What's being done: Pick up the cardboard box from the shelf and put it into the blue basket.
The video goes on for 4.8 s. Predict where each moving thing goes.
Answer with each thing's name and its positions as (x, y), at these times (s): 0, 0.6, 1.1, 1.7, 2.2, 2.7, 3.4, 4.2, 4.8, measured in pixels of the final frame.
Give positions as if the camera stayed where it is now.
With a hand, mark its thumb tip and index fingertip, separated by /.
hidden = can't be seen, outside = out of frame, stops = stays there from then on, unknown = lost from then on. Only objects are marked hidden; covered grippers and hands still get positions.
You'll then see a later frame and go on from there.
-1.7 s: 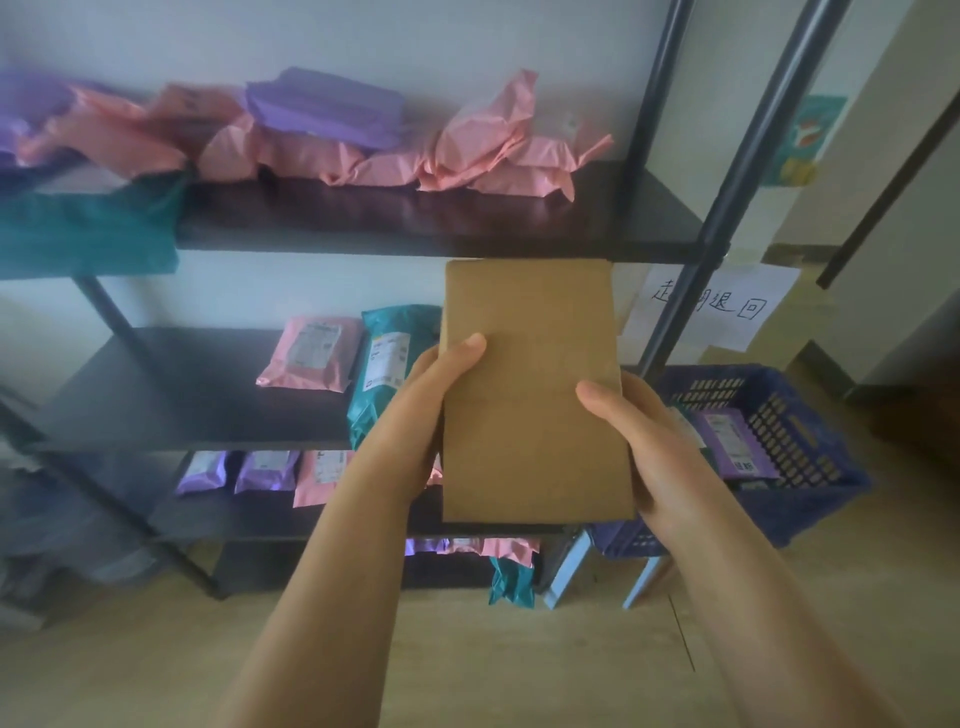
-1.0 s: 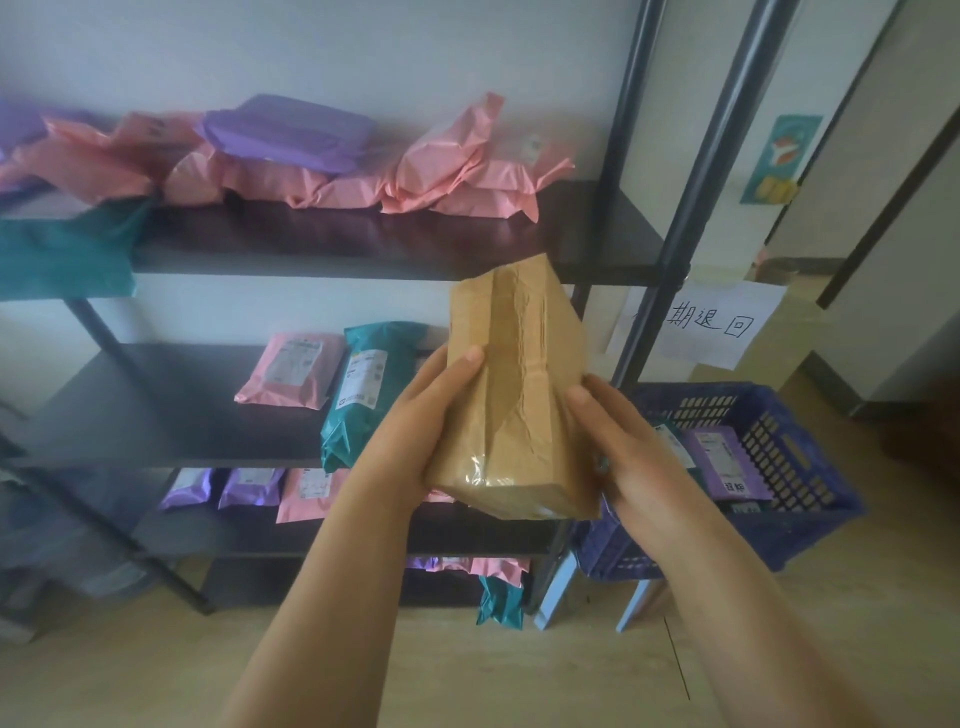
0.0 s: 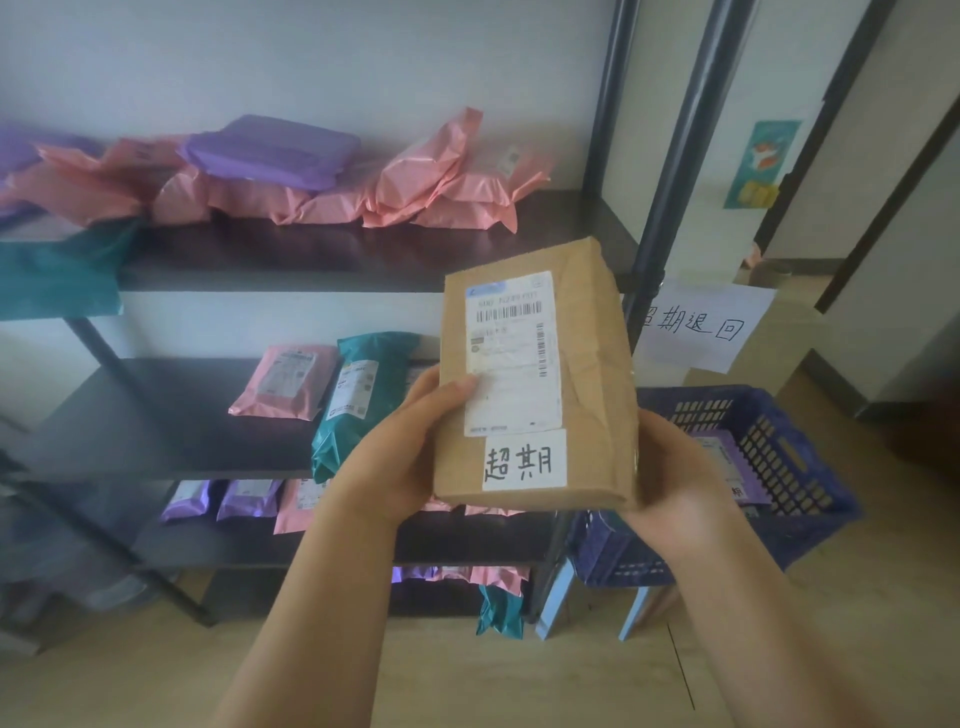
brown cardboard box: (537, 378) (556, 365) (562, 414) (637, 473) (770, 537) (813, 483) (756, 432) (744, 440) (748, 440)
left hand: (480, 388)/(483, 373) (483, 335)/(498, 336) (483, 364)/(494, 369) (586, 516)/(590, 456) (749, 540)/(733, 548) (813, 484)/(777, 501) (771, 432)/(748, 448) (754, 458)/(738, 451) (720, 453)/(704, 444)
right hand: (616, 409)/(583, 399) (607, 406)/(588, 378) (622, 403)/(590, 409) (674, 520)/(672, 485) (824, 558)/(810, 558) (866, 512)/(849, 517) (785, 441)/(784, 459) (764, 461)/(755, 461) (766, 458)/(770, 444)

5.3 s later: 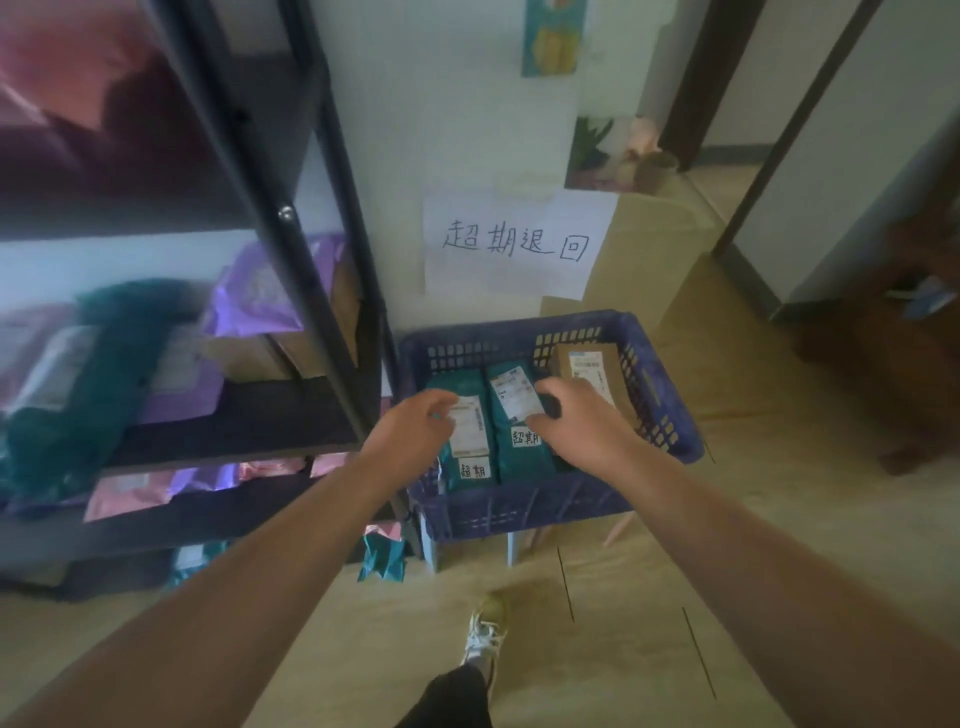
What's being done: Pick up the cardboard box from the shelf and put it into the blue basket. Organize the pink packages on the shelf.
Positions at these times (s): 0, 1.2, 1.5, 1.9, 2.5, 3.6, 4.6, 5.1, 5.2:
left hand: (449, 418)/(456, 395) outside outside outside outside outside unknown
right hand: (528, 411)/(537, 381) outside outside outside outside outside outside outside outside

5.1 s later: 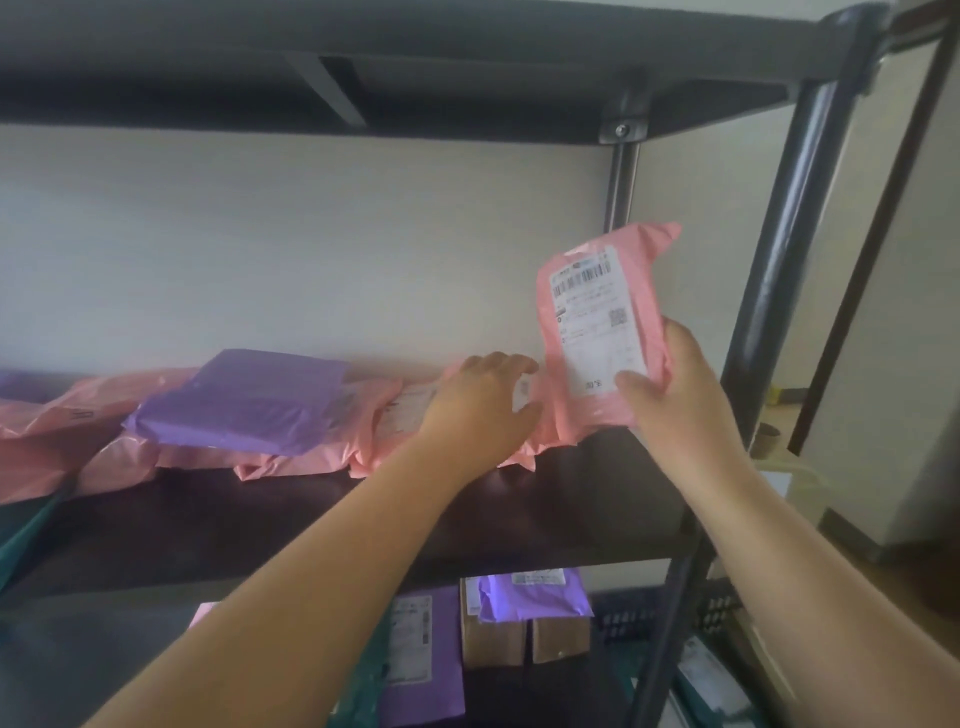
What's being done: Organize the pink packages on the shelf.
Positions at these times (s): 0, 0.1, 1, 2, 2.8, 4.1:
pink mailer package: (603, 327) (595, 337) (559, 415) (570, 444) stops
pink mailer package: (518, 398) (515, 399) (479, 393) (491, 364) (485, 395) (538, 331)
left hand: (536, 399)/(537, 361) (560, 430)/(550, 385) (499, 404)/(493, 386) (432, 351)/(440, 367) (404, 351)/(404, 409) (532, 373)/(495, 321)
right hand: (620, 367)/(639, 315) (620, 369)/(631, 318) (591, 417)/(595, 387) (554, 394)/(540, 367) (573, 322)/(556, 336) (590, 348)/(582, 326)

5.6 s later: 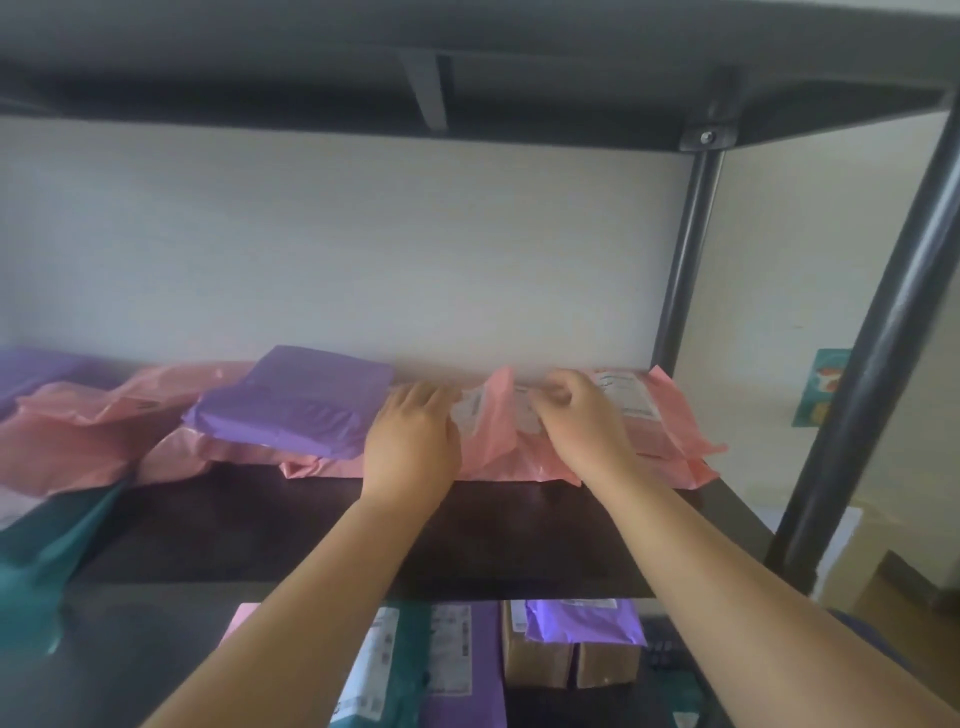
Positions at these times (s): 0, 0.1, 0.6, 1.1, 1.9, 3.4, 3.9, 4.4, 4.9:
pink mailer package: (477, 420) (470, 421) (473, 420) (524, 411) (523, 443) (621, 383) (618, 397) (613, 398) (623, 394)
pink mailer package: (533, 450) (533, 450) (533, 450) (533, 450) (533, 450) (533, 450) (533, 450) (533, 450) (503, 439)
left hand: (431, 422)/(453, 399) (421, 429)/(439, 402) (426, 417)/(435, 399) (463, 396)/(468, 389) (477, 429)/(488, 419) (587, 403)/(577, 383) (591, 418)/(590, 426) (517, 386)/(512, 368) (474, 423)/(458, 425)
right hand: (536, 385)/(544, 371) (512, 395)/(517, 396) (528, 403)/(520, 398) (597, 426)/(588, 416) (577, 426)/(563, 435) (682, 407)/(680, 355) (660, 405)/(641, 392) (650, 361)/(644, 343) (546, 464)/(551, 471)

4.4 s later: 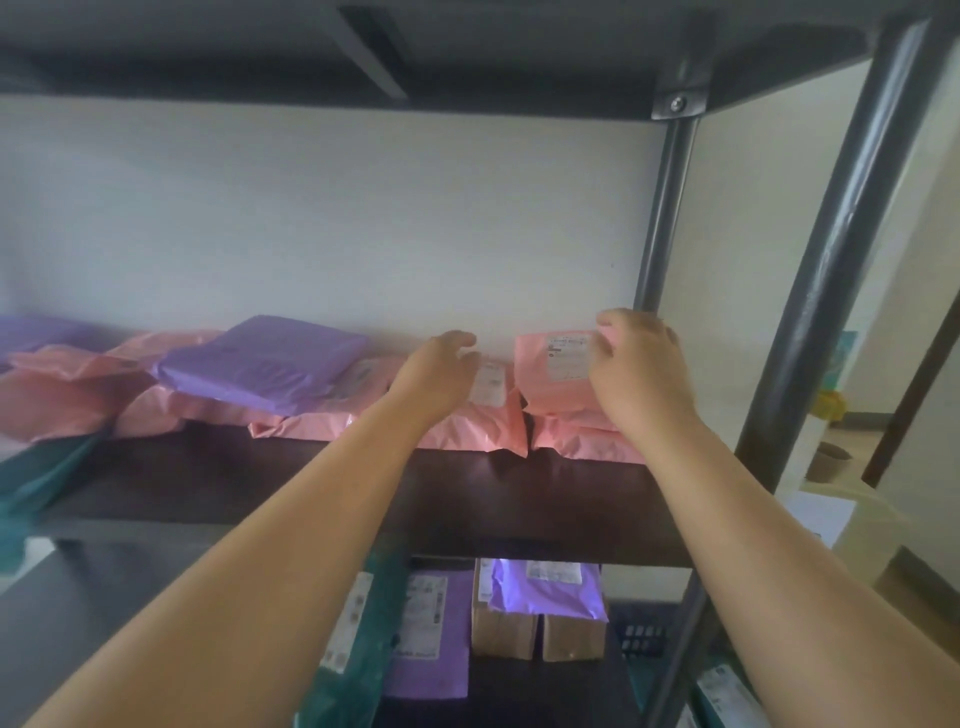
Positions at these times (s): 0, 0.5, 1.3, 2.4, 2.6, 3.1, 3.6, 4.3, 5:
pink mailer package: (567, 369) (578, 366) (578, 366) (578, 366) (578, 366) (578, 366) (554, 369) (486, 329) (461, 374)
pink mailer package: (480, 408) (443, 401) (408, 335) (403, 356) (418, 378) (423, 398) (432, 394) (435, 406) (391, 413)
left hand: (472, 355)/(473, 339) (431, 391)/(420, 394) (395, 378)/(378, 331) (404, 383)/(384, 374) (419, 395)/(408, 387) (419, 437)/(425, 392) (410, 426)/(433, 390) (406, 395)/(424, 368) (350, 320)/(384, 306)
right hand: (598, 330)/(599, 314) (492, 431)/(499, 438) (436, 385)/(441, 374) (426, 424)/(452, 379) (441, 414)/(457, 404) (473, 441)/(487, 409) (584, 351)/(607, 332) (550, 327)/(525, 319) (458, 313)/(468, 286)

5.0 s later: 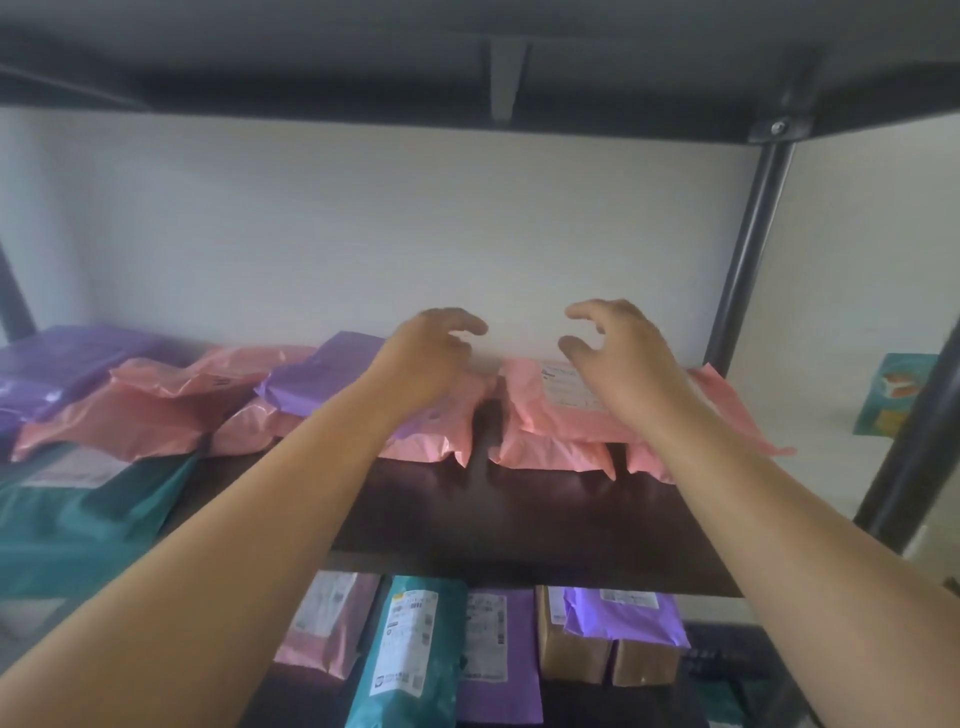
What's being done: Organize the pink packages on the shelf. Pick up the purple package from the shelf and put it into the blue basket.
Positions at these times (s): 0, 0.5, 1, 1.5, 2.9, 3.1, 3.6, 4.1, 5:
purple mailer package: (327, 375) (348, 386) (331, 355) (371, 339) (495, 347) (483, 356) (512, 312) (495, 309) (600, 422)
left hand: (455, 341)/(484, 326) (331, 443)/(337, 368) (322, 368)/(330, 319) (360, 266)/(373, 267) (440, 322)/(446, 301) (444, 307)/(441, 284) (468, 308)/(479, 346) (430, 285)/(477, 324) (570, 432)/(571, 429)
right hand: (565, 335)/(568, 307) (363, 455)/(377, 359) (416, 364)/(378, 331) (458, 264)/(446, 248) (594, 300)/(608, 301) (539, 351)/(545, 347) (556, 324)/(565, 338) (580, 384)/(571, 383) (658, 490)/(659, 442)

